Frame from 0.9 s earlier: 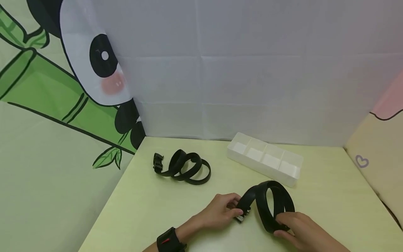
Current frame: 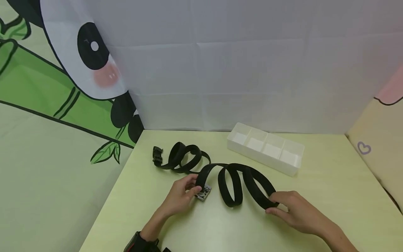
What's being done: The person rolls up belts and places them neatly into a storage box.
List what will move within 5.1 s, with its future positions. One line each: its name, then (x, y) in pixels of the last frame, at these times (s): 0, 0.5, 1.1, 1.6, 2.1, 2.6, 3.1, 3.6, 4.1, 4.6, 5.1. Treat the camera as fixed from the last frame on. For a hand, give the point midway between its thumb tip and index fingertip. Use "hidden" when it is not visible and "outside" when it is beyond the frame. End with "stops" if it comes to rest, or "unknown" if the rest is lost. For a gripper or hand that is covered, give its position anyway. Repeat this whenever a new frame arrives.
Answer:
black belt with silver buckle: (237, 183) (238, 185) (236, 185) (236, 189) (235, 189) (234, 190) (234, 189) (235, 184) (237, 183) (236, 187) (229, 189)
left hand: (197, 185) (183, 181) (186, 180) (243, 219) (242, 223) (243, 228) (236, 216) (241, 200) (241, 200) (239, 211) (247, 213)
right hand: (262, 213) (282, 216) (273, 228) (264, 232) (259, 231) (240, 206) (248, 201) (249, 200) (262, 212) (258, 191) (246, 186)

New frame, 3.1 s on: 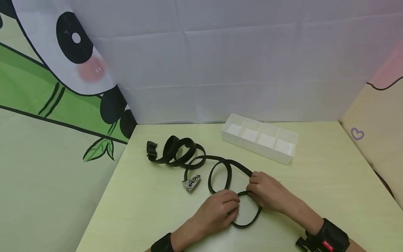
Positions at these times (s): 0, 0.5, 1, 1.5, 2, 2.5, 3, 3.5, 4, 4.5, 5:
black belt with silver buckle: (229, 182) (229, 177) (231, 176) (231, 180) (224, 182) (222, 182) (221, 182) (222, 180) (222, 174) (221, 189) (220, 196)
left hand: (232, 208) (236, 192) (236, 192) (234, 202) (242, 204) (249, 198) (247, 199) (251, 197) (251, 187) (248, 176) (245, 177)
right hand: (243, 192) (244, 191) (257, 202) (253, 182) (241, 177) (240, 177) (249, 181) (260, 211) (260, 206) (258, 193) (254, 188)

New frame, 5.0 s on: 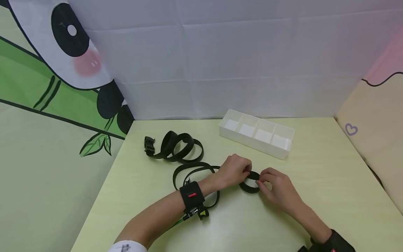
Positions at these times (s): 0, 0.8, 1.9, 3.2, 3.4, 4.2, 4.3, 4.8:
black belt with silver buckle: (218, 190) (222, 186) (227, 182) (233, 176) (232, 176) (225, 186) (223, 186) (221, 185)
left hand: (242, 172) (225, 164) (198, 174) (199, 181) (198, 185) (174, 191) (171, 188) (181, 177)
right hand: (251, 183) (246, 177) (248, 176) (251, 177) (251, 177) (245, 178) stops

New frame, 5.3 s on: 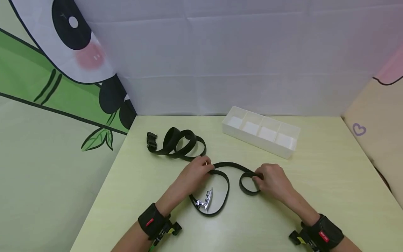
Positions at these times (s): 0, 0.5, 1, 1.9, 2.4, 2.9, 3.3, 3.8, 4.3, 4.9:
black belt with silver buckle: (227, 185) (235, 195) (248, 198) (255, 195) (260, 194) (263, 196) (263, 196) (263, 199) (262, 199) (260, 198)
left hand: (205, 171) (213, 193) (227, 198) (228, 176) (234, 176) (234, 177) (233, 179) (230, 179) (224, 179) (212, 191)
right hand: (248, 178) (251, 171) (249, 168) (246, 167) (244, 168) (243, 168) (241, 168) (252, 185) (268, 225) (271, 191)

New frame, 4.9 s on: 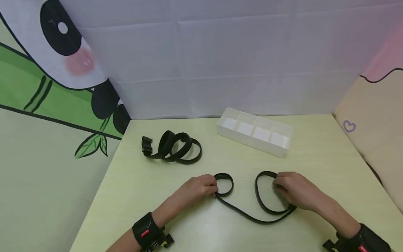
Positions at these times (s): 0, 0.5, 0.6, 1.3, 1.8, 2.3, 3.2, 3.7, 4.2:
black belt with silver buckle: (257, 197) (248, 186) (248, 183) (241, 185) (244, 184) (235, 183) (227, 185) stops
left hand: (210, 192) (211, 203) (213, 204) (225, 206) (226, 207) (227, 210) (231, 211) stops
right hand: (268, 190) (246, 160) (242, 157) (226, 165) (268, 183) (247, 165) (251, 187) (244, 186) (239, 183)

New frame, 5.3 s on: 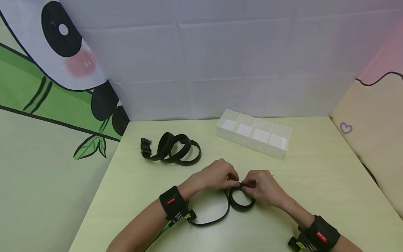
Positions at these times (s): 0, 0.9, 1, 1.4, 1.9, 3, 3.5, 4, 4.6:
black belt with silver buckle: (228, 200) (229, 203) (229, 203) (232, 193) (232, 189) (242, 194) (237, 193) (229, 192) (230, 191)
left hand: (232, 184) (228, 181) (227, 180) (220, 171) (218, 168) (206, 172) (205, 189) (209, 190) (210, 191)
right hand: (237, 187) (233, 178) (233, 177) (234, 168) (234, 186) (271, 184) (265, 169) (247, 156) (242, 170)

